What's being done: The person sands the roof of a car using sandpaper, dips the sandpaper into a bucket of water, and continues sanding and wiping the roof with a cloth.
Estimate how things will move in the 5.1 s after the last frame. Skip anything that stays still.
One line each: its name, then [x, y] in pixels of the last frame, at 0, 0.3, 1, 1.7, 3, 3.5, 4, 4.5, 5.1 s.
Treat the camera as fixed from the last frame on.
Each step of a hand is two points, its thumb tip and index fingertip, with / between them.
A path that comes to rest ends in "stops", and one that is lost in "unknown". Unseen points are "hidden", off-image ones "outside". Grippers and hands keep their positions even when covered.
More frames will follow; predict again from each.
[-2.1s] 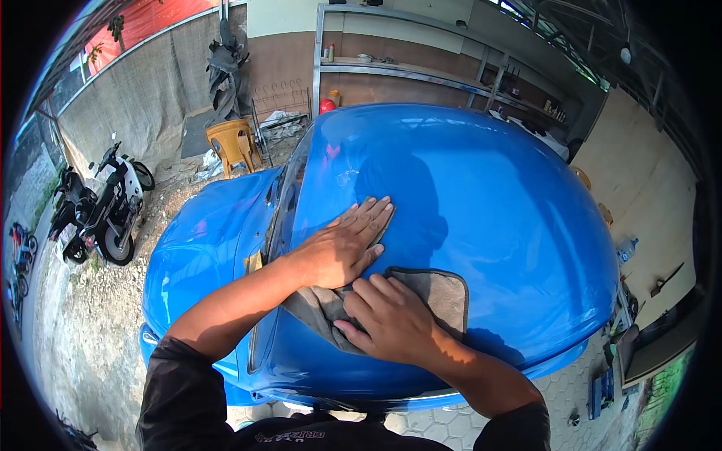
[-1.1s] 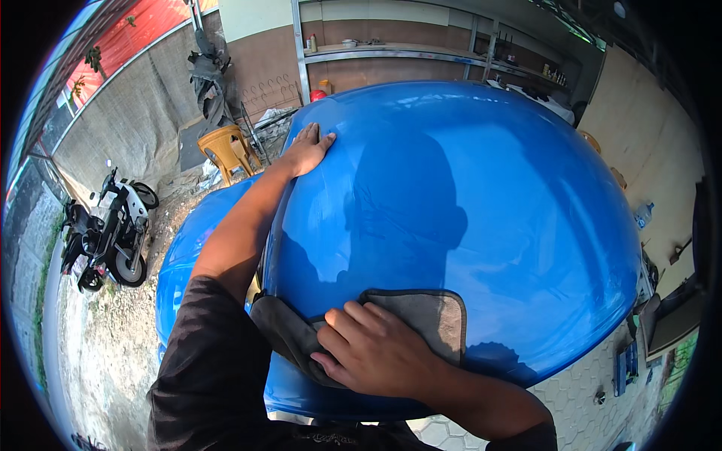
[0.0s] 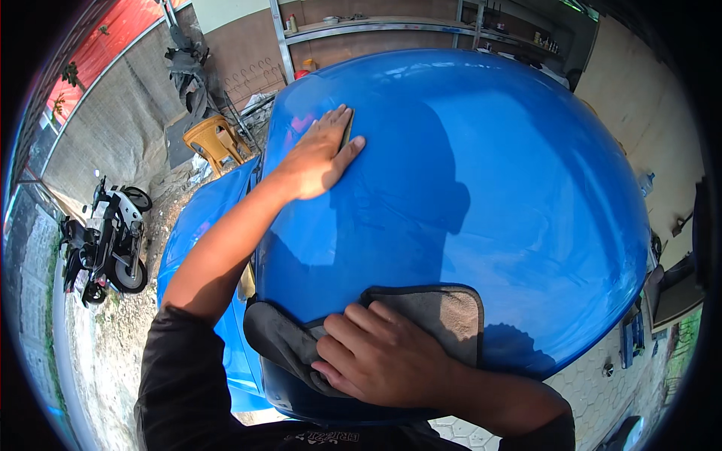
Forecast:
folded gray and yellow sandpaper: [342, 130] [343, 127] [333, 153] [327, 155] [309, 159] [331, 187] [336, 188] [337, 198] [287, 151]
gray microfiber cloth: [367, 336] [386, 269] [396, 295] [403, 312] stops
left hand: [361, 140]/[345, 109] [366, 137]/[346, 107] [359, 167]/[337, 131] [347, 180]/[332, 136] [248, 154]/[269, 158] [346, 213]/[332, 167] [314, 202]/[319, 175] [311, 238]/[300, 180] [284, 184]/[290, 134]
right hand: [324, 369]/[341, 356] [360, 289]/[382, 259] [401, 243]/[404, 198] [355, 206]/[364, 206] [355, 173]/[371, 150] [346, 170]/[352, 144] [349, 159]/[367, 150] [353, 173]/[354, 182] [361, 169]/[364, 166]

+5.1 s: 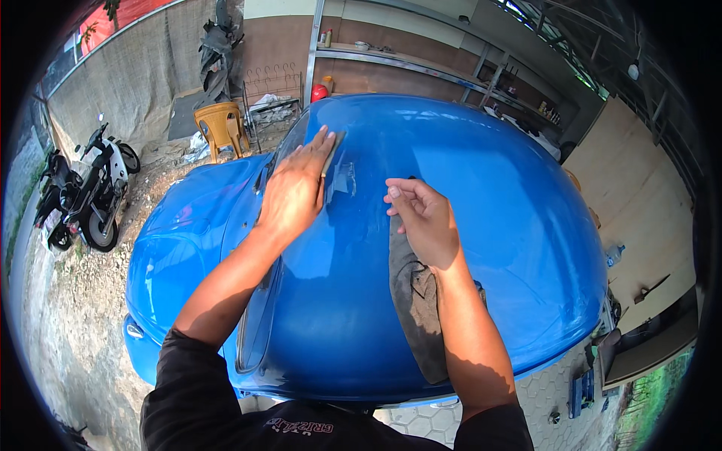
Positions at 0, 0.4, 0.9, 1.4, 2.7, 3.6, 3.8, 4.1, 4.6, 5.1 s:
folded gray and yellow sandpaper: [328, 153] [336, 192] [319, 167] [335, 172] [384, 146] [407, 179] [370, 112] [400, 169] [382, 141] [383, 124]
left hand: [315, 181]/[337, 140] [338, 217]/[333, 179] [334, 185]/[317, 155] [348, 189]/[343, 158] [400, 161]/[395, 133] [421, 197]/[418, 158] [390, 119]/[376, 101] [409, 194]/[408, 156] [398, 156]/[387, 128] [404, 132]/[387, 113]
right hand: [391, 186]/[389, 185] [379, 203]/[379, 197] [371, 210]/[370, 208] [372, 217]/[371, 216] [440, 227]/[451, 244] [428, 238]/[436, 249] [418, 233]/[425, 244] [426, 240]/[431, 249] [423, 235]/[426, 243] [424, 233]/[428, 242]

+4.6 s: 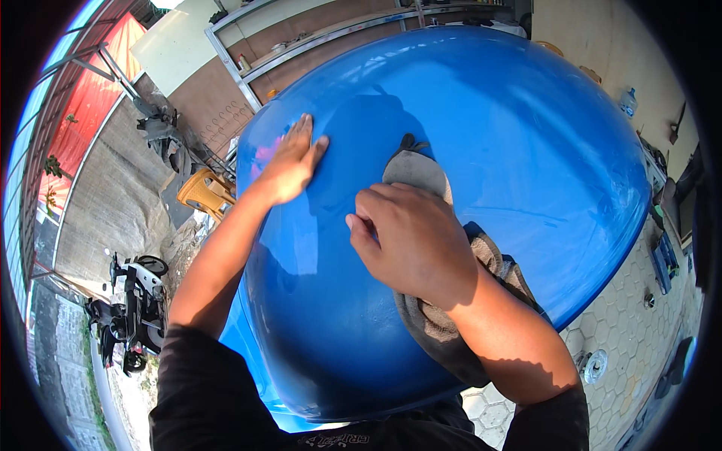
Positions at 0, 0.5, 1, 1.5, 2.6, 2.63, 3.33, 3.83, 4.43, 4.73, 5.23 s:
folded gray and yellow sandpaper: [303, 135] [302, 116] [302, 218] [347, 211] [344, 135] [345, 148] [344, 171] [347, 140] [361, 112] [356, 104] [353, 107]
gray microfiber cloth: [448, 288] [448, 288] [448, 288] [448, 288] [314, 342] [309, 345] [314, 342] [311, 339] stops
left hand: [323, 140]/[305, 118] [322, 111]/[303, 102] [302, 228]/[302, 196] [322, 225]/[296, 188] [372, 362]/[319, 317] [369, 362]/[317, 318] [360, 361]/[314, 324] stops
right hand: [359, 219]/[373, 223] [359, 217]/[374, 222] [361, 212]/[375, 215] [340, 211]/[349, 197] [351, 148]/[344, 129] [352, 154]/[344, 134] [354, 180]/[342, 156] [355, 149]/[346, 131] [363, 124]/[358, 108] stops

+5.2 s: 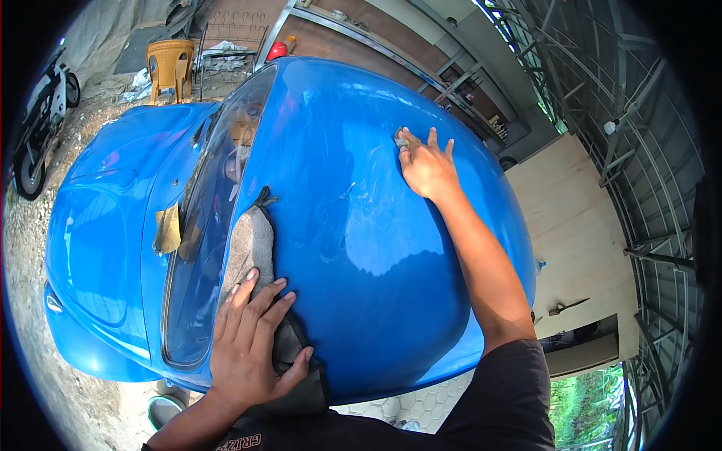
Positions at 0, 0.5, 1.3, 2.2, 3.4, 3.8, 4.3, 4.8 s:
folded gray and yellow sandpaper: [403, 140] [403, 151] [396, 153] [407, 146] [401, 146] [374, 162] [480, 221] [477, 220]
gray microfiber cloth: [264, 304] [266, 306] [263, 304] [263, 305] [263, 305] [265, 314] [361, 303] [328, 105]
left hand: [301, 350]/[287, 299] [302, 351]/[289, 300] [301, 349]/[286, 299] [300, 348]/[286, 300] [297, 344]/[287, 295] [295, 346]/[271, 285] [372, 330]/[400, 271] [355, 94]/[349, 76]
right hand: [400, 154]/[397, 137] [399, 164]/[394, 146] [397, 164]/[393, 150] [395, 159]/[393, 146] [390, 159]/[391, 143] [376, 173]/[372, 158] [487, 234]/[471, 217] [489, 235]/[471, 219]

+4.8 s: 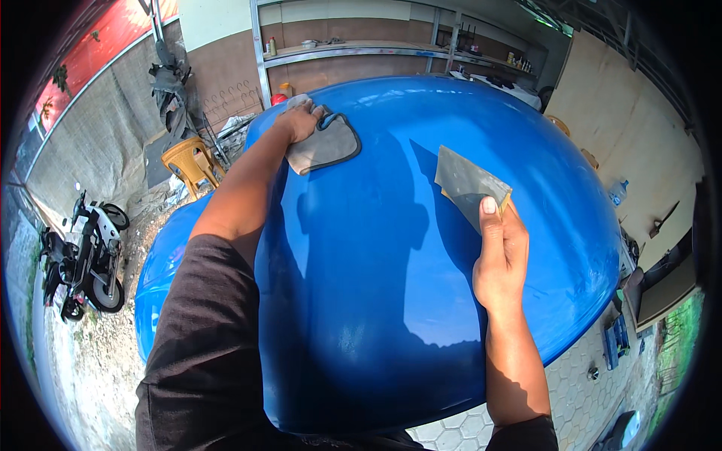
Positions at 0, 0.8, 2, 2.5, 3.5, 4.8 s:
folded gray and yellow sandpaper: [472, 187] [498, 189] [494, 187] [491, 186] [482, 184] [429, 272]
gray microfiber cloth: [319, 138] [300, 153] [274, 196] [379, 376] [288, 269] [270, 341]
left hand: [332, 116]/[323, 102] [318, 122]/[303, 113] [289, 163]/[280, 138] [356, 426]/[396, 384] [311, 237]/[302, 185] [294, 383]/[263, 330]
right hand: [492, 201]/[469, 189] [525, 210]/[504, 193] [523, 205]/[503, 199] [521, 200]/[497, 188] [482, 191]/[481, 178] [424, 287]/[411, 262]

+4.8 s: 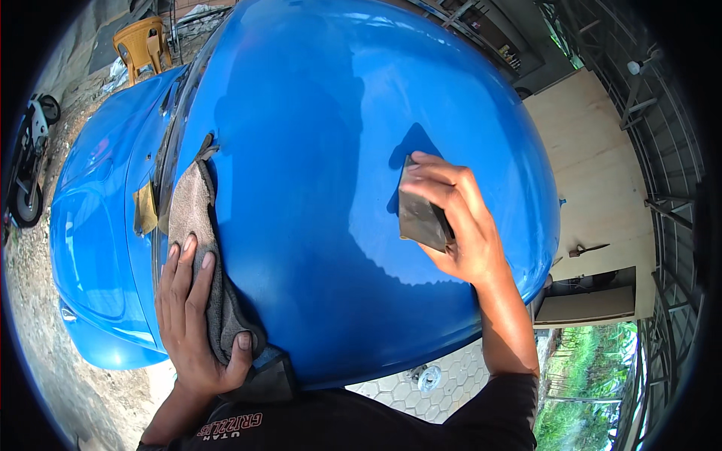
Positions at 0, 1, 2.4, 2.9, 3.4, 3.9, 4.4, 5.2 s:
folded gray and yellow sandpaper: [421, 212] [390, 188] [369, 207] [389, 198] [414, 159] [391, 182] [395, 168] [526, 200]
gray microfiber cloth: [210, 271] [202, 280] [215, 284] [219, 282] [227, 284] [227, 289] [221, 288] [365, 218]
left hand: [242, 328]/[200, 255] [232, 333]/[185, 257] [240, 320]/[199, 248] [246, 321]/[211, 249] [255, 325]/[224, 254] [257, 324]/[226, 254] [250, 315]/[213, 243] [407, 217]/[421, 141]
right hand: [405, 225]/[409, 196] [398, 230]/[391, 207] [381, 235]/[369, 214] [380, 228]/[381, 183] [392, 201]/[401, 160] [383, 214]/[390, 172] [378, 207]/[384, 167] [546, 229]/[528, 201]

